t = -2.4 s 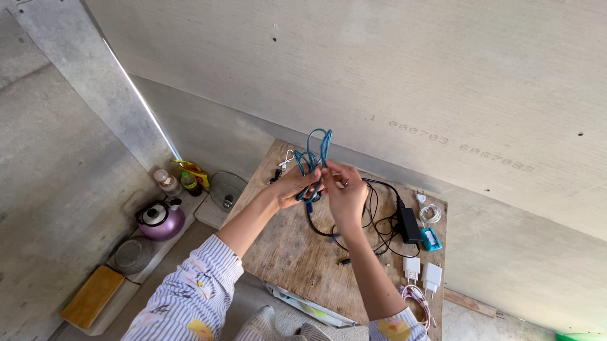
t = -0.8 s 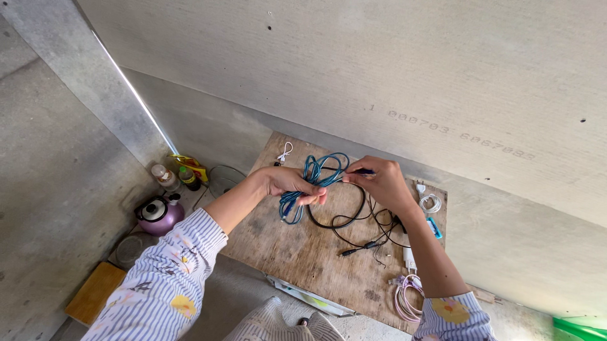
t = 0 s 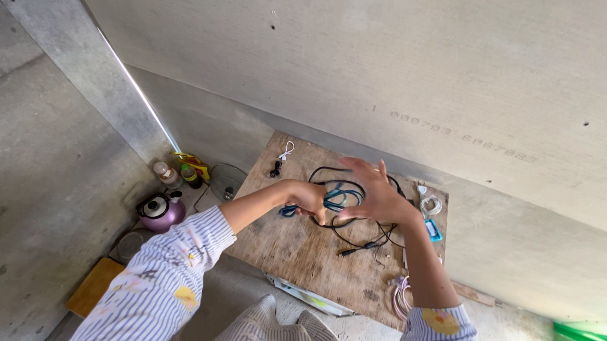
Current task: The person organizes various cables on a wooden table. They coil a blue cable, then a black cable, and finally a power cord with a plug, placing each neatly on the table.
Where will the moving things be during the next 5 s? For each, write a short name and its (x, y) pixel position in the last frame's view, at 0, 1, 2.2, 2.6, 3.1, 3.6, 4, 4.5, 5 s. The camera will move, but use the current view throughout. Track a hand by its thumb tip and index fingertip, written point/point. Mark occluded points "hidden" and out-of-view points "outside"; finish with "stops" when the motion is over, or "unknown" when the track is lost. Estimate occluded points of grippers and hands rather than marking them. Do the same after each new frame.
blue cable: (327, 199) (344, 206) (355, 186) (354, 199) (372, 195) (375, 217) (367, 238) (346, 235) (340, 235)
thin twist tie: (377, 258) (377, 258) hidden (385, 235) (360, 201) (360, 224) (354, 247) (337, 243) (333, 246)
left hand: (321, 224)/(315, 215) (362, 198)/(349, 217) (346, 191)/(337, 198) (334, 192)/(333, 187) (346, 190)/(364, 176) (353, 219)/(358, 219) (350, 242)/(355, 237) (333, 236)/(335, 241) (330, 244)/(329, 248)
right hand: (340, 220)/(344, 161) (371, 212)/(369, 207) (372, 253)/(372, 256) (383, 235)/(382, 240) (358, 201)/(353, 204) (359, 228)/(359, 225) (353, 249)/(350, 244) (339, 247)/(338, 247) (336, 250)/(334, 251)

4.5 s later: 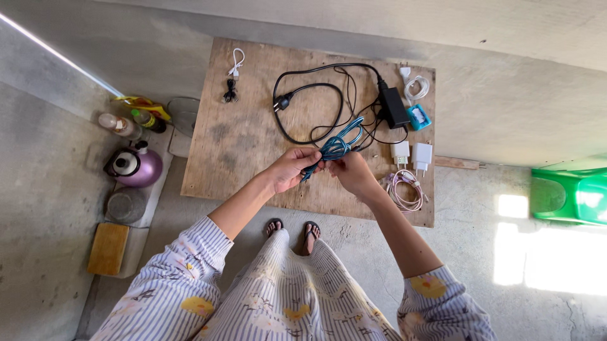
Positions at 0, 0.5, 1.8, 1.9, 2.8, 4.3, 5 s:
blue cable: (333, 149) (326, 150) (334, 149) (334, 142) (338, 105) (332, 98) (338, 106)
thin twist tie: (324, 160) (321, 164) (328, 162) (327, 155) (330, 123) (336, 122) (343, 120)
left hand: (318, 154)/(322, 159) (317, 164)/(317, 167) (319, 162)/(333, 153) (321, 152)/(332, 155) (328, 127)/(332, 130) (329, 116)/(329, 127) (333, 116)/(335, 128)
right hand: (328, 164)/(327, 165) (325, 168)/(324, 169) (331, 164)/(334, 164) (334, 158)/(335, 156) (337, 129)/(336, 126) (341, 129)/(349, 114) (349, 121)/(348, 116)

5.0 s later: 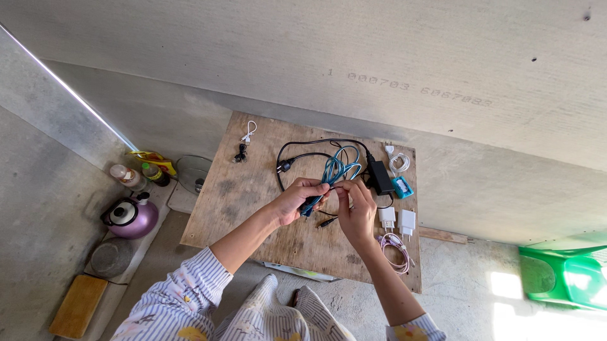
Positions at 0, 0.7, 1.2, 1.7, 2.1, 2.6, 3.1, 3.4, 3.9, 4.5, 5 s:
blue cable: (331, 177) (334, 179) (339, 183) (334, 176) (329, 182) (335, 159) (341, 165) (337, 154) (340, 161) (341, 162) (321, 173)
thin twist tie: (334, 188) (334, 192) (336, 195) (329, 187) (327, 190) (336, 177) (342, 176) (342, 174) (343, 172) (339, 175) hidden
left hand: (327, 184)/(328, 194) (329, 187)/(331, 196) (333, 199)/(333, 191) (326, 188)/(330, 194) (324, 185)/(327, 194) (330, 166)/(334, 172) (338, 175)/(341, 173) (333, 163)/(338, 168) (334, 170)/(339, 172) (331, 173)/(337, 174) (312, 177)/(316, 175)
right hand: (340, 189)/(339, 185) (337, 192)/(340, 190) (343, 190)/(340, 197) (335, 194)/(333, 183) (328, 195)/(332, 191) (338, 181)/(349, 168) (347, 173)/(338, 180) (347, 178)/(355, 167) (347, 172)/(341, 173) (340, 178)/(336, 182) (320, 191)/(320, 180)

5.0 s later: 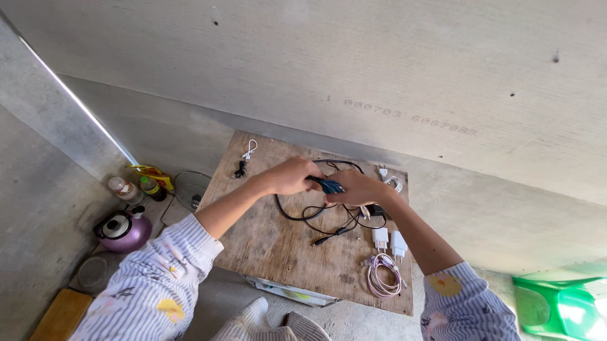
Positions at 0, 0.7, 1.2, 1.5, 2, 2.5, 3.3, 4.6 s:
blue cable: (327, 185) (254, 196) (250, 183) (264, 154) stops
left hand: (318, 188)/(322, 187) (237, 180)/(230, 182) (246, 194)/(244, 185) (267, 172)/(258, 163) (269, 177)/(262, 175) (268, 177)/(257, 173) (298, 219)/(297, 216) (269, 246)/(273, 239)
right hand: (325, 202)/(325, 192) (257, 189)/(249, 194) (262, 186)/(255, 185) (275, 149)/(266, 155) (266, 153)/(260, 157) (276, 152)/(256, 143) (394, 218)/(392, 216) (365, 199)/(379, 209)

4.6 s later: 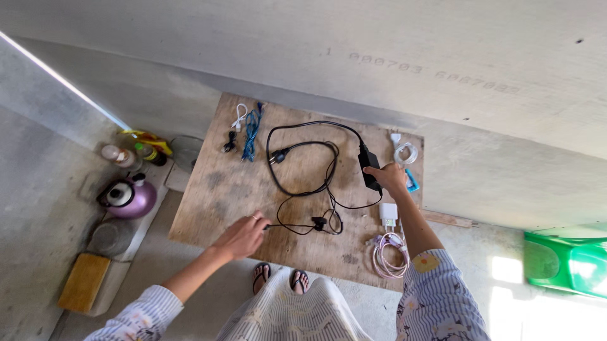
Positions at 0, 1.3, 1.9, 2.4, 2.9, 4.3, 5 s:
left hand: (260, 233)/(265, 224) (310, 217)/(307, 201) (317, 208)/(315, 201) (318, 187)/(316, 181) (322, 197)/(321, 194) (317, 186)/(320, 188) (325, 185)/(325, 190)
right hand: (366, 172)/(382, 181) (317, 211)/(314, 202) (332, 197)/(327, 199) (337, 190)/(334, 191) (331, 192)/(329, 195) (323, 201)/(324, 195) (335, 184)/(330, 191)

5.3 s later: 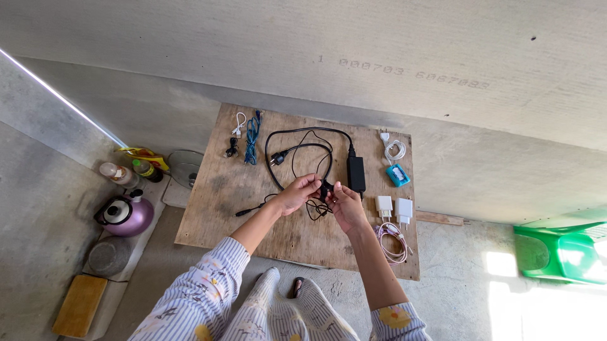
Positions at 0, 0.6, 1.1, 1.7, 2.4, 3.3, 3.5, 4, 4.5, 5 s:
left hand: (320, 182)/(324, 186) (329, 191)/(330, 183) (325, 191)/(316, 190) (330, 197)/(330, 187) (327, 197)/(321, 197) (327, 185)/(323, 182) (334, 187)/(331, 183) (318, 193)/(318, 188) (321, 193)/(321, 190) (308, 178)/(310, 190)
right hand: (338, 183)/(332, 188) (342, 170)/(342, 178) (337, 177)/(341, 185) (341, 181)/(341, 185) (333, 184)/(336, 182) (329, 191)/(334, 189) (337, 189)/(344, 192) (343, 184)/(342, 176) (333, 189)/(329, 182) (332, 180)/(331, 168)

